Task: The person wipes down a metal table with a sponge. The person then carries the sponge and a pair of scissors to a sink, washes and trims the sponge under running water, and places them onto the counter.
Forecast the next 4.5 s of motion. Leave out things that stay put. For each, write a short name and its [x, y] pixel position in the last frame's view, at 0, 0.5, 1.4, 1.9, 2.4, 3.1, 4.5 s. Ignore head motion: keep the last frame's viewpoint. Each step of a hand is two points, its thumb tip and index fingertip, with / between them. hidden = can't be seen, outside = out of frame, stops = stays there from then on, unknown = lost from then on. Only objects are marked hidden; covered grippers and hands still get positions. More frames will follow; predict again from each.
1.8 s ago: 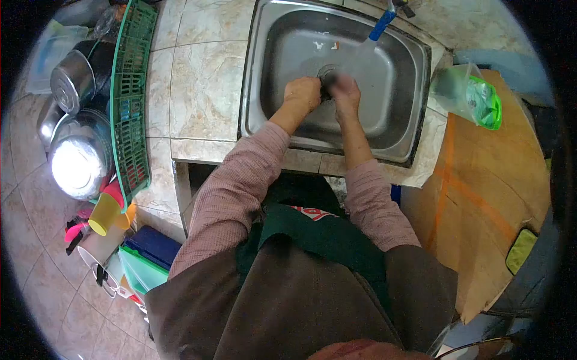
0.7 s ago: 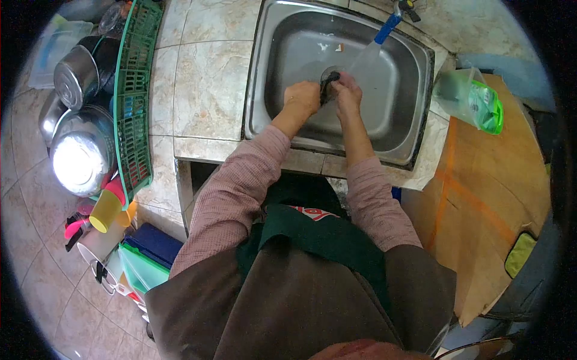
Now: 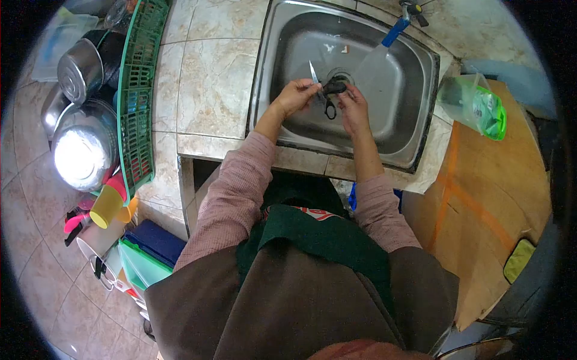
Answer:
black-handled scissors: [323, 92] [330, 96] [339, 90] [344, 87] [334, 89] [337, 98] [332, 101]
black scouring sponge with yellow side: [336, 86] [339, 86] [345, 105] [352, 104] [342, 104] [354, 97] [344, 83]
left hand: [320, 87]/[320, 91] [330, 93]/[329, 101] [341, 87]/[340, 89] [343, 86]/[346, 92] [337, 80]/[333, 77] [336, 91]/[338, 90] [336, 92]/[338, 90]
right hand: [339, 92]/[344, 83] [340, 84]/[350, 82] [352, 96]/[349, 96] [359, 91]/[358, 91] [337, 109]/[342, 94] [348, 91]/[347, 88] [350, 86]/[353, 73]

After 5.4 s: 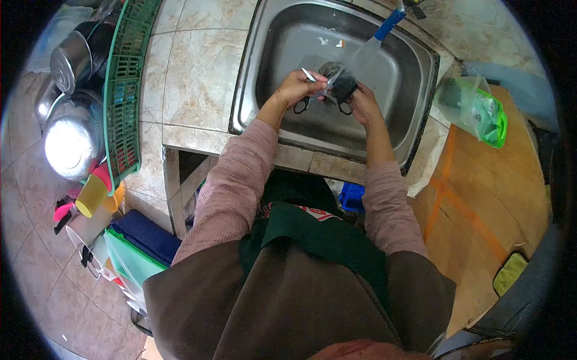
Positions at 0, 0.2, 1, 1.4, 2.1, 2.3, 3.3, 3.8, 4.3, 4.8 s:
black-handled scissors: [322, 93] [324, 94] [321, 100] [322, 101] [322, 88] [324, 82] [327, 70] [329, 69] [327, 67] [332, 61]
black scouring sponge with yellow side: [343, 86] [341, 92] [336, 82] [338, 81] [358, 82] [357, 89] [336, 88] [338, 83] [338, 86] [351, 86]
left hand: [326, 85]/[327, 82] [330, 83]/[330, 81] [332, 93]/[329, 93] [333, 90]/[328, 92] [330, 82]/[328, 83] [332, 69]/[333, 72] [337, 62]/[337, 65] [336, 60]/[337, 61] [330, 51]/[331, 54] [328, 47]/[331, 49]
right hand: [348, 86]/[344, 79] [345, 93]/[340, 84] [338, 86]/[334, 82] [339, 82]/[336, 78] [367, 79]/[361, 75] [366, 88]/[361, 79] [337, 77]/[338, 80] [336, 77]/[338, 79] [340, 83]/[336, 76] [374, 86]/[362, 81]

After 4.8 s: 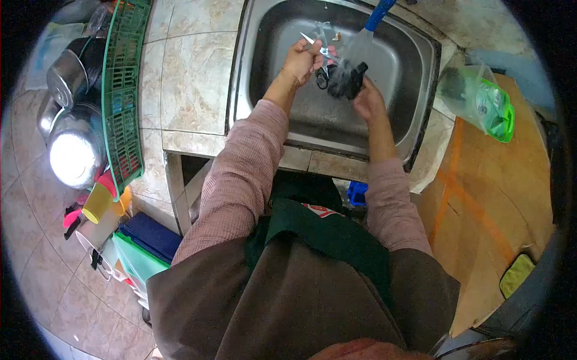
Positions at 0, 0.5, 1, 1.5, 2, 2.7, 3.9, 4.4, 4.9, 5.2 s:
black-handled scissors: [325, 57] [332, 65] [332, 66] [329, 66] [310, 68] [141, 200] [149, 201] stops
black scouring sponge with yellow side: [347, 81] [331, 89] [330, 89] [332, 91] [320, 90] [322, 80] [353, 81] [368, 83] [373, 97] [355, 99]
left hand: [320, 42]/[323, 43] [327, 54]/[326, 53] [327, 56]/[325, 57] [321, 54]/[322, 55] [302, 63]/[303, 57] [131, 204]/[131, 207] [318, 57]/[331, 60] [335, 63]/[339, 62] [343, 80]/[346, 77] [348, 72]/[351, 75]
right hand: [371, 80]/[358, 75] [331, 78]/[330, 75] [330, 83]/[328, 82] [339, 87]/[336, 81] [324, 77]/[323, 72] [325, 61]/[325, 61] [380, 67]/[368, 63] [393, 80]/[390, 71] [403, 101]/[404, 90] [384, 92]/[389, 84]

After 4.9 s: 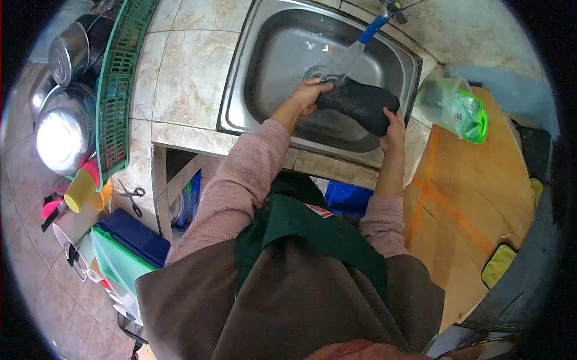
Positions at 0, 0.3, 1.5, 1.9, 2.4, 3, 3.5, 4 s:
black scouring sponge with yellow side: [358, 103] [341, 104] [325, 91] [310, 82] [324, 92] [323, 90] [340, 93] [323, 85]
left hand: [332, 86]/[335, 84] [337, 79]/[339, 82] [321, 71]/[326, 78] [315, 69]/[322, 77] [333, 75]/[334, 86] [341, 58]/[347, 71] [332, 92]/[336, 87] [325, 74]/[330, 72]
right hand: [386, 107]/[386, 98] [368, 99]/[373, 92] [340, 82]/[334, 81] [308, 76]/[313, 78] [334, 66]/[334, 70] [335, 75]/[337, 77] [352, 75]/[350, 80] [334, 71]/[331, 72]

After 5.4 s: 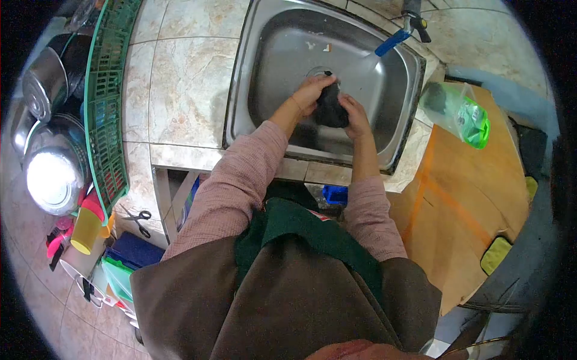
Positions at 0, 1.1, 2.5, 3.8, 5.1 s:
black scouring sponge with yellow side: [330, 104] [334, 96] [333, 87] [332, 87] [318, 80]
left hand: [333, 80]/[337, 82] [337, 85]/[340, 84] [347, 67]/[345, 71] [328, 71]/[339, 76] [336, 125]/[343, 110]
right hand: [340, 97]/[334, 93] [354, 86]/[350, 92] [341, 82]/[344, 84] [335, 82]/[335, 81] [346, 75]/[332, 69]

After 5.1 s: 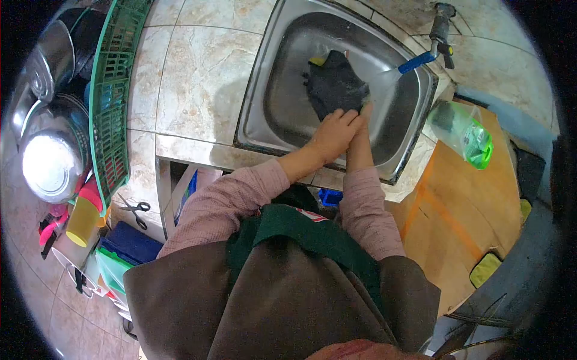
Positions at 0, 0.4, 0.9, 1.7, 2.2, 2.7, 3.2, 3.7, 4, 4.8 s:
black scouring sponge with yellow side: [335, 86] [342, 87] [327, 82] [333, 85] [352, 97] [341, 100] [338, 91] [345, 88] [340, 90] [335, 48]
left hand: [350, 134]/[359, 120] [327, 82]/[311, 73] [322, 58]/[325, 69] [331, 101]/[330, 81] [343, 74]/[346, 80] [348, 96]/[351, 102] [343, 82]/[342, 85] [349, 75]/[353, 80] [334, 75]/[340, 82] [268, 78]/[267, 67]
right hand: [365, 86]/[350, 77] [383, 78]/[353, 68] [349, 97]/[348, 93] [363, 88]/[356, 82] [369, 101]/[368, 94] [359, 90]/[356, 87] [344, 92]/[347, 81] [359, 83]/[355, 86] [354, 78]/[355, 83] [317, 37]/[326, 29]

